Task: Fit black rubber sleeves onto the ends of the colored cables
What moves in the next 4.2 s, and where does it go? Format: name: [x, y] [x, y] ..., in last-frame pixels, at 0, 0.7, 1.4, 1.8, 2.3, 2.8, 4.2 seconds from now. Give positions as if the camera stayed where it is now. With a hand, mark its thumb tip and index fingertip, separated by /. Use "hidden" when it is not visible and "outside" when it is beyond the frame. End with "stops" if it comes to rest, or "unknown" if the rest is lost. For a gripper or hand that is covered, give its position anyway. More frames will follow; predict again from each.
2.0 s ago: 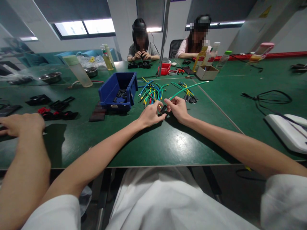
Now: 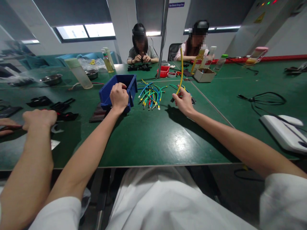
yellow-green cable: [179, 75] [184, 71] [180, 77] [181, 79] [180, 81] [180, 85] [178, 88]
black rubber sleeve: [174, 102] [184, 97] [185, 99] stops
left hand: [122, 91]/[126, 88] [125, 97]/[126, 97] stops

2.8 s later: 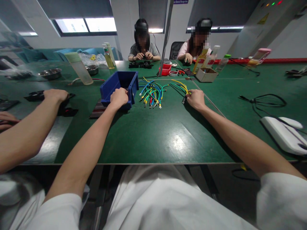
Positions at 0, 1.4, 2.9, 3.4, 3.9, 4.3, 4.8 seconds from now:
right hand: [187, 95]/[187, 93] [190, 96]/[188, 94] [155, 98]/[160, 97] [157, 101]/[158, 99] [158, 96]/[158, 96] [159, 96]/[164, 90] [163, 93]/[167, 97]

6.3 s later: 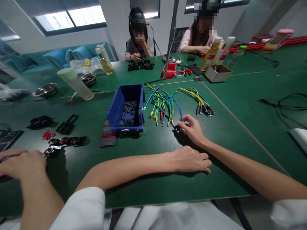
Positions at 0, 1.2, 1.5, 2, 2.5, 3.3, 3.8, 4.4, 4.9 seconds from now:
blue cable: [177, 104] [181, 102] [183, 104] [198, 98] [198, 90] [197, 97] [199, 92] stops
black rubber sleeve: hidden hidden hidden [173, 144] [170, 135] [164, 133] stops
left hand: [212, 173]/[205, 164] [194, 158]/[191, 154] [189, 154]/[185, 148] [174, 147]/[172, 144] [170, 137]/[172, 133] [166, 134]/[167, 132] [169, 135]/[169, 132] stops
right hand: [177, 123]/[181, 122] [181, 122]/[182, 125] [181, 121]/[181, 122] [185, 120]/[188, 121] [185, 122]/[188, 122] [184, 125]/[188, 123] [184, 125]/[188, 124] [182, 127]/[186, 124] [181, 128]/[185, 125]

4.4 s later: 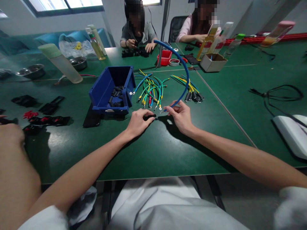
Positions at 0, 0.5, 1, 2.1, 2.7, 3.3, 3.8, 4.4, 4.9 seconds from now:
blue cable: [185, 66] [184, 68] [185, 67] [190, 66] [195, 71] [199, 71] stops

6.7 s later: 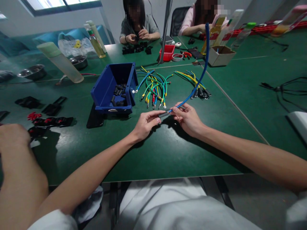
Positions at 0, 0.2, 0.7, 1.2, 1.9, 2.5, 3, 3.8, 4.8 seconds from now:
blue cable: [205, 67] [205, 67] [205, 67] [215, 67] [218, 66] [220, 67] [219, 66] [220, 66] [218, 62]

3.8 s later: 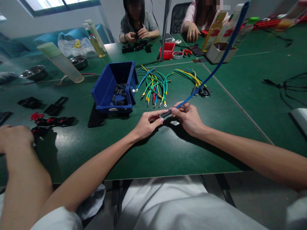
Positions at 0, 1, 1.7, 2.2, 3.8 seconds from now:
blue cable: [221, 63] [219, 59] [217, 61] [216, 59] [189, 90]
left hand: [165, 121]/[169, 111] [166, 121]/[170, 111] [165, 121]/[169, 111] [166, 121]/[169, 111] [170, 123]/[172, 126]
right hand: [171, 110]/[175, 108] [170, 110]/[174, 108] [171, 110]/[174, 108] [171, 110]/[174, 108] [170, 118]/[172, 113]

